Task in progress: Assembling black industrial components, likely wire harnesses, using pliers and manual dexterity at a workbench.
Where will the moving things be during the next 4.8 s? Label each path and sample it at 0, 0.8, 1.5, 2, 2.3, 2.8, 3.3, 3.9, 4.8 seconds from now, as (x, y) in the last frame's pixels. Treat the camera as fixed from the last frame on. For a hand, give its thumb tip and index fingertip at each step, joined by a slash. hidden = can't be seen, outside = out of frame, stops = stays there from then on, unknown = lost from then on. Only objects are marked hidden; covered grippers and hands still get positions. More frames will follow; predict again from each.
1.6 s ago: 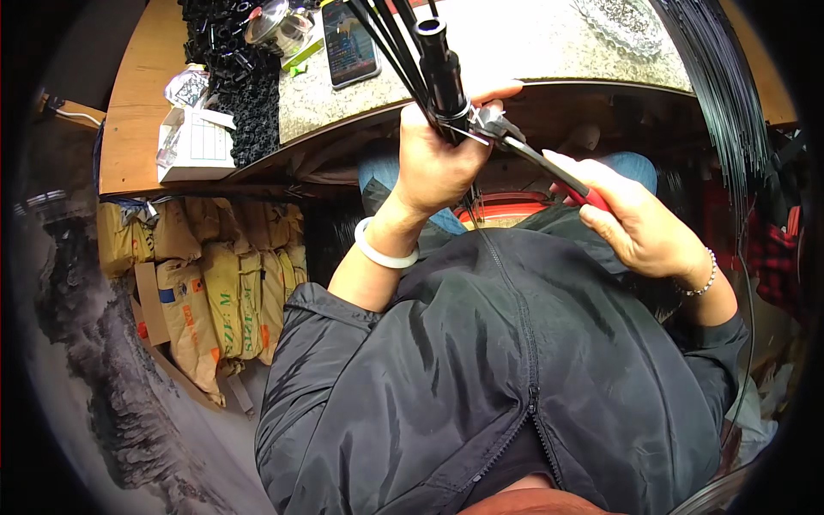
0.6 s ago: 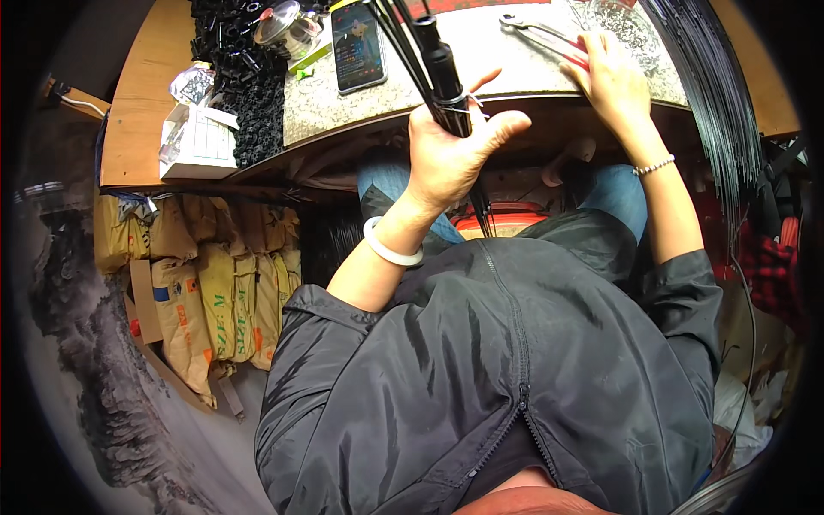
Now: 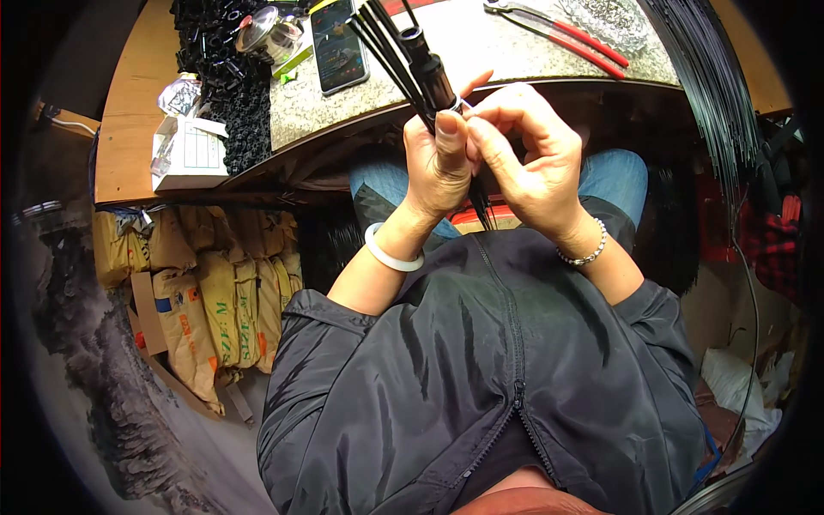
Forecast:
black umbrella rib bundle with runner: (445, 108) (449, 108) (450, 108) (449, 107) (452, 104) (457, 114) (464, 116) (466, 123) (435, 114)
left hand: (447, 125)/(492, 107) (450, 118)/(488, 80) (471, 113)/(503, 111) (469, 108)/(498, 111) (470, 110)/(498, 109) (459, 137)/(497, 112) (456, 142)/(505, 90) (520, 153)/(502, 72) (488, 93)/(492, 65)
right hand: (472, 132)/(474, 118) (476, 126)/(483, 116) (488, 133)/(499, 116) (486, 128)/(491, 115) (483, 129)/(492, 120) (477, 144)/(486, 114) (475, 133)/(484, 106) (479, 131)/(477, 106) (486, 144)/(515, 70)

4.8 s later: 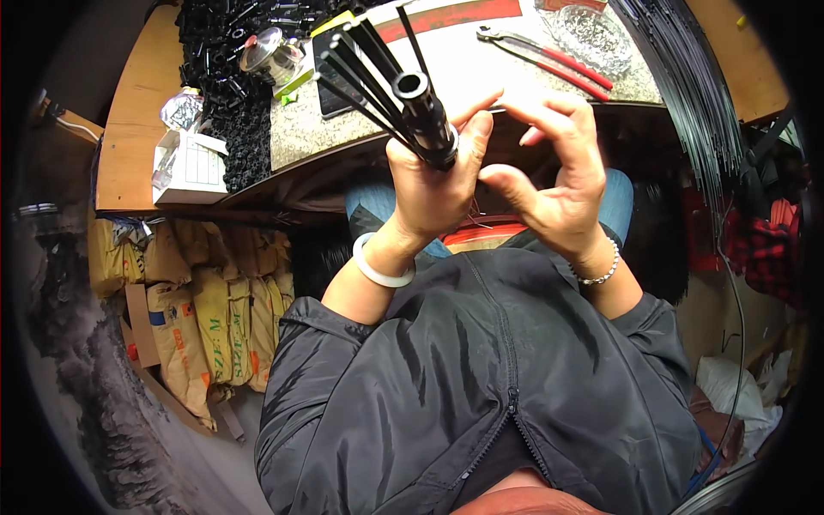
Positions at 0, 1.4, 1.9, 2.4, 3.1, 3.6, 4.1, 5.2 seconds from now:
black umbrella rib bundle with runner: (435, 142) (428, 154) (397, 144) (370, 150) (383, 207) (346, 129) (378, 119) (406, 127)
red-handled pliers: (543, 59) (543, 59) (543, 59) (543, 59) (525, 63) (532, 116) (530, 121) (521, 193)
left hand: (485, 122)/(488, 96) (473, 143)/(468, 97) (448, 126)/(457, 104) (418, 129)/(429, 107) (427, 180)/(435, 153) (378, 95)/(385, 60) (416, 91)/(419, 59) (453, 105)/(459, 63)
right hand: (482, 171)/(510, 102) (452, 188)/(482, 135) (554, 119)/(582, 108) (588, 101)/(612, 100) (544, 89)/(555, 83) (576, 170)/(562, 131) (580, 173)/(582, 129) (565, 303)/(548, 251)

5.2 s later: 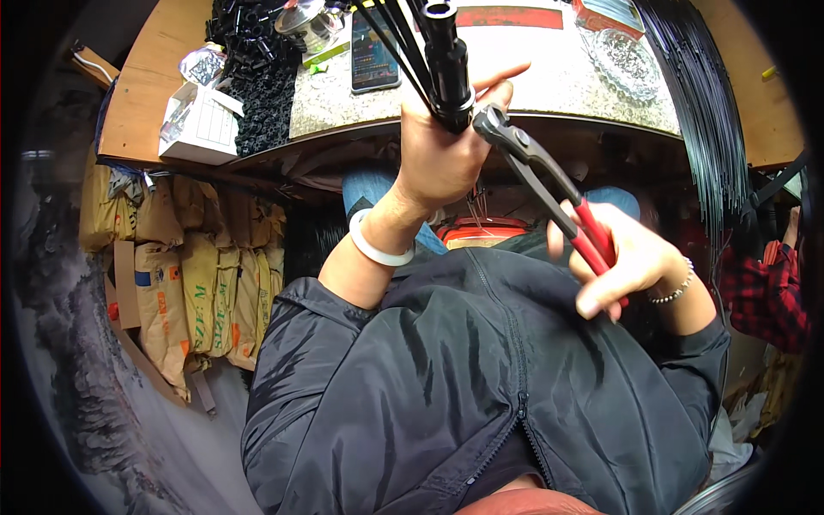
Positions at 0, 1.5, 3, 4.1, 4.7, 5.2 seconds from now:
black umbrella rib bundle with runner: (452, 111) (453, 112) (429, 118) (461, 119) (465, 138) (475, 133)
red-handled pliers: (551, 193) (546, 162) (625, 67) (609, 54) (671, 52) (565, 168)
left hand: (504, 98)/(513, 62) (504, 97)/(513, 80) (483, 106)/(495, 84) (508, 117)/(519, 98) (521, 126)/(529, 103) (530, 173)/(527, 151)
right hand: (580, 302)/(567, 251) (580, 215)/(567, 157) (645, 108)/(639, 87) (632, 79)/(635, 75) (621, 47)/(604, 73) (559, 150)/(552, 130)

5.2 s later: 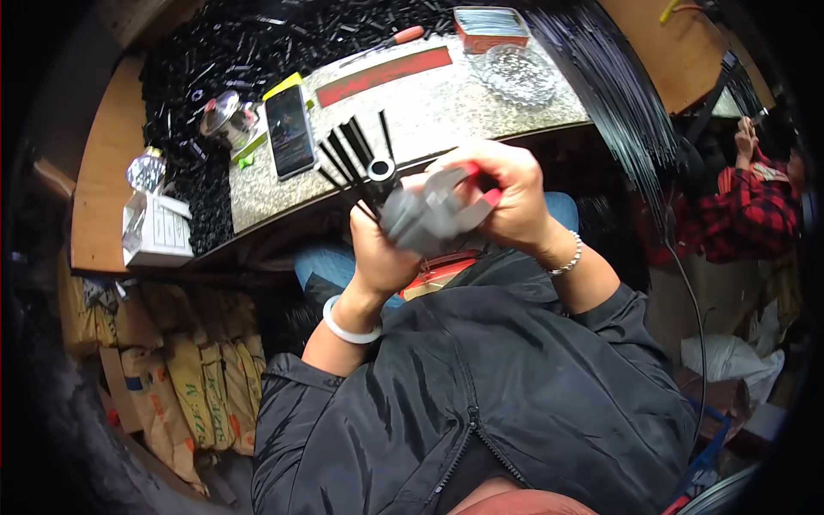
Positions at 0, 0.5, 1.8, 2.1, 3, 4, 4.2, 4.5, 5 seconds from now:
black umbrella rib bundle with runner: (380, 193) (381, 211) (376, 213) (376, 213) (335, 199) stops
red-handled pliers: (451, 203) (429, 255) (411, 313) (416, 309) (414, 203) (403, 214) (405, 217) (415, 211) (408, 206)
left hand: (438, 213)/(430, 194) (429, 198)/(435, 182) (422, 205)/(425, 170) (423, 207)/(422, 172) (366, 173)/(371, 144) (371, 170)/(377, 142) (375, 169)/(383, 137) (375, 170)/(379, 139) (374, 173)/(381, 146)
right hand: (454, 184)/(443, 170) (438, 207)/(441, 182) (399, 233)/(402, 211) (400, 228)/(405, 208) (463, 232)/(456, 222) (459, 228)/(469, 226) (462, 239)/(455, 221) (476, 226)/(462, 206) (466, 226)/(477, 214)

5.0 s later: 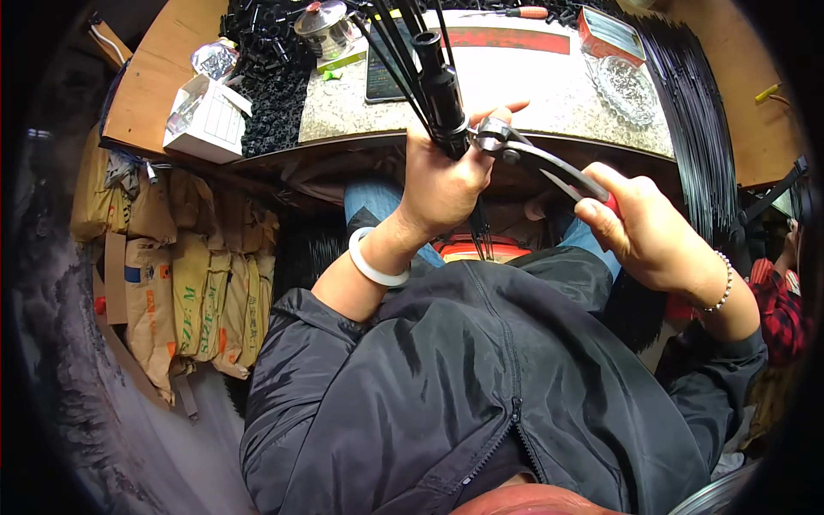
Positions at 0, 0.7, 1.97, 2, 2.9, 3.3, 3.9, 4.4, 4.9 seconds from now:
black umbrella rib bundle with runner: (452, 134) (354, 117) (595, 152) (594, 150) (555, 189) (568, 179) (570, 165) stops
red-handled pliers: (551, 167) (533, 95) hidden hidden (630, 121) stops
round black plastic notch cap: hidden hidden hidden hidden hidden hidden outside (581, 33) (610, 72)
left hand: (502, 124)/(510, 101) (393, 79)/(404, 53) (602, 129)/(608, 102) (601, 127)/(604, 101) (336, 105)/(335, 90) (302, 125)/(299, 115) (424, 1)/outside (565, 25)/(588, 6) (590, 73)/(603, 45)
right hand: (575, 210)/(583, 203) (552, 129)/(555, 99) (628, 135)/(599, 81) (622, 125)/(600, 81) (668, 141)/(624, 116) (646, 139)/(617, 108) (579, 132)/(572, 121) (573, 135)/(570, 135) (568, 128)/(563, 128)

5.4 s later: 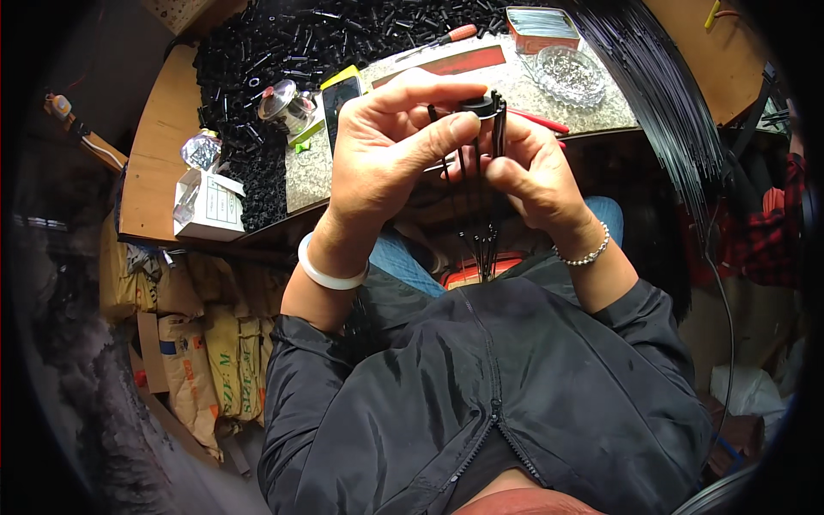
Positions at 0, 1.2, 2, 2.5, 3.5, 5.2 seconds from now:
black umbrella rib bundle with runner: (479, 191) (484, 189) (495, 190) (484, 199) (443, 162) (389, 151)
round black plastic notch cap: (476, 106) (478, 117) (473, 108) (460, 123) (431, 145) (381, 132)
left hand: (470, 129)/(476, 86) (471, 145)/(480, 108) (485, 134)/(483, 69) (476, 147)/(481, 100) (498, 139)/(511, 144) (405, 107)/(427, 98)
right hand: (490, 158)/(458, 131) (503, 155)/(449, 139) (471, 154)/(475, 141) (491, 145)/(479, 148) (446, 193)/(438, 163) (550, 187)/(548, 172)

